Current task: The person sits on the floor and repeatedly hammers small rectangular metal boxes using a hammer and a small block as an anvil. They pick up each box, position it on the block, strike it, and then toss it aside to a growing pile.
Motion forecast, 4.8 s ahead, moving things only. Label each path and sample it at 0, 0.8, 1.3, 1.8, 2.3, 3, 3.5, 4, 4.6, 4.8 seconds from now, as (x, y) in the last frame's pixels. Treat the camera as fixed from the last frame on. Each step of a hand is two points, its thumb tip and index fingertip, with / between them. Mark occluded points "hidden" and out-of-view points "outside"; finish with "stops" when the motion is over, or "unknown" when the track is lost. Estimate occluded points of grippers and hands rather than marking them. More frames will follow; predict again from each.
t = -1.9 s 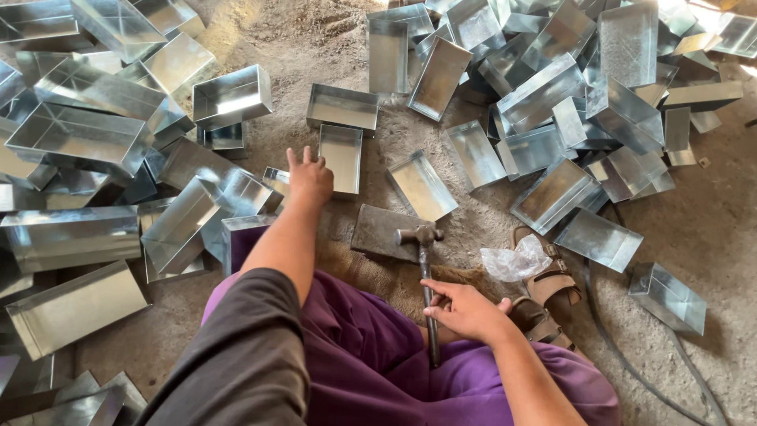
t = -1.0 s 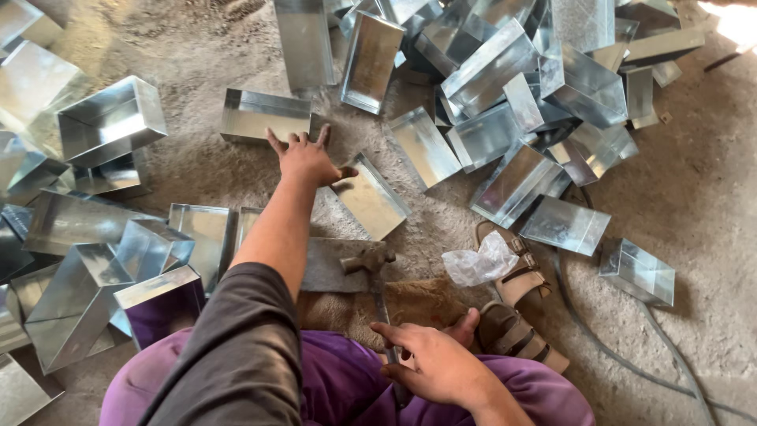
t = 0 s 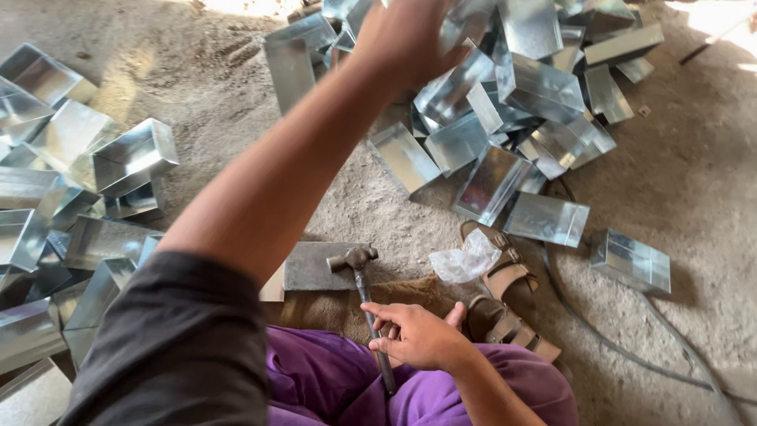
hammer: (367, 302) (378, 298) (387, 297) (430, 257) (385, 282) (454, 279) (398, 282) (421, 269) (409, 275) (415, 251)
rectangular metal box: (272, 285) (279, 252) (284, 217) (310, 268) (311, 264) (331, 241) (338, 234) (317, 254) (305, 271) (301, 270)
bunch of rectangular metal boxes: (455, 24) (492, 33) stops
left hand: (465, 59)/(445, 23) (298, 258)/(290, 253) (281, 246)/(296, 233) (328, 298)/(319, 244) (327, 291)/(310, 221) (350, 276)/(309, 204) (353, 274)/(318, 202) (331, 277)/(316, 211) (316, 261)/(295, 238) (313, 261)/(289, 234)
right hand: (369, 349)/(361, 307) (386, 324)/(381, 295) (381, 299)/(383, 293) (426, 287)/(438, 261) (394, 298)/(393, 273) (444, 313)/(447, 290) (398, 306)/(404, 286) (419, 300)/(422, 284) (383, 292)/(393, 274) (405, 281)/(407, 267)

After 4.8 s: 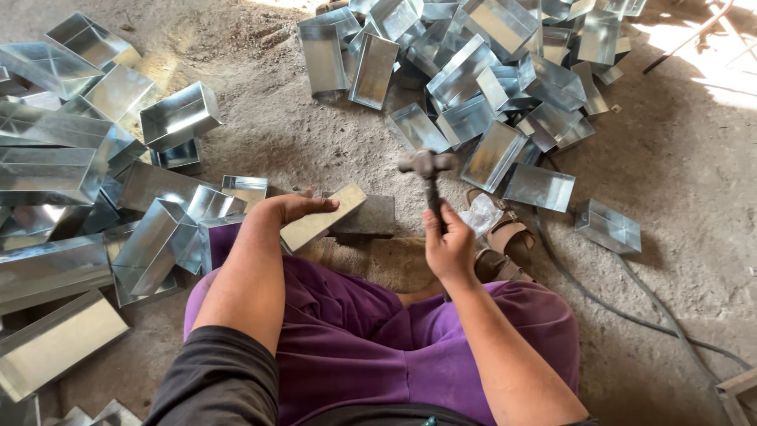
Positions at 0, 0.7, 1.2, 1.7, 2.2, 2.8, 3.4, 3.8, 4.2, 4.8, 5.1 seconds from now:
hammer: (433, 193) (434, 219) (431, 220) (579, 156) (416, 177) (494, 201) (465, 75) outside (502, 61) (499, 216) (486, 231)
rectangular metal box: (323, 218) (342, 212) (347, 214) (398, 201) (399, 199) (391, 195) (390, 218) (377, 223) (392, 215) (378, 204) (389, 196)
left hand: (335, 209)/(307, 192) (357, 237)/(340, 176) (337, 195)/(340, 191) (374, 201)/(368, 175) (374, 198)/(370, 181) (366, 199)/(360, 173) (365, 222)/(363, 195) (351, 211)/(349, 195) (359, 213)/(363, 193) (351, 194)/(357, 180) (351, 195)/(357, 179)
right hand: (424, 217)/(425, 209) (425, 220)/(423, 224) (423, 225)/(421, 224) (546, 188)/(540, 190) (421, 207)/(428, 183) (487, 215)/(480, 209) (475, 89)/(475, 100) outside (519, 107)/(508, 104) (480, 230)/(483, 218) (471, 248)/(470, 231)

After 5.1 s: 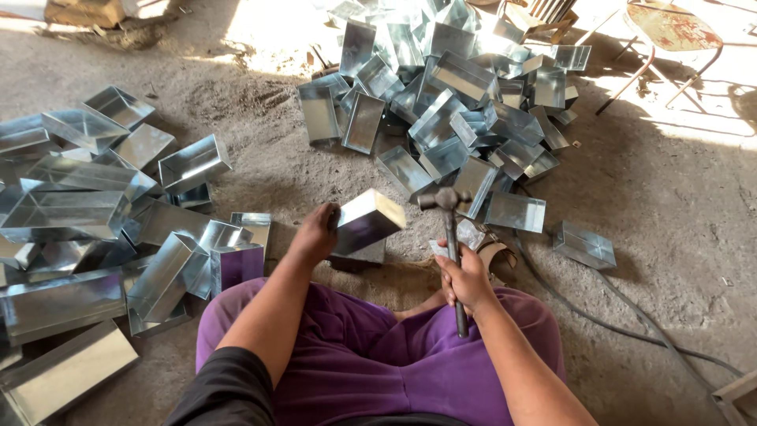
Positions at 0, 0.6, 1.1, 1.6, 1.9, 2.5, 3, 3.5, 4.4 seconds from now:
hammer: (452, 243) (452, 246) (534, 157) (395, 169) (383, 214) (416, 233) (414, 242) (387, 238) (375, 263)
rectangular metal box: (368, 221) (373, 231) (382, 228) (383, 229) (378, 233) (354, 254) (348, 253) (322, 231) (322, 227)
left hand: (333, 222)/(338, 208) (354, 221)/(355, 205) (358, 229)/(354, 213) (356, 230)/(356, 219) (356, 232)/(353, 212) (349, 229)/(359, 224) (328, 246)/(353, 207) (304, 229)/(300, 213) (305, 228)/(295, 203)
right hand: (440, 258)/(439, 245) (437, 259)/(440, 247) (471, 206)/(483, 186) (400, 213)/(408, 183) (395, 237)/(397, 211) (416, 257)/(418, 242) (412, 261)/(416, 244) (394, 265)/(399, 241) (388, 282)/(386, 260)

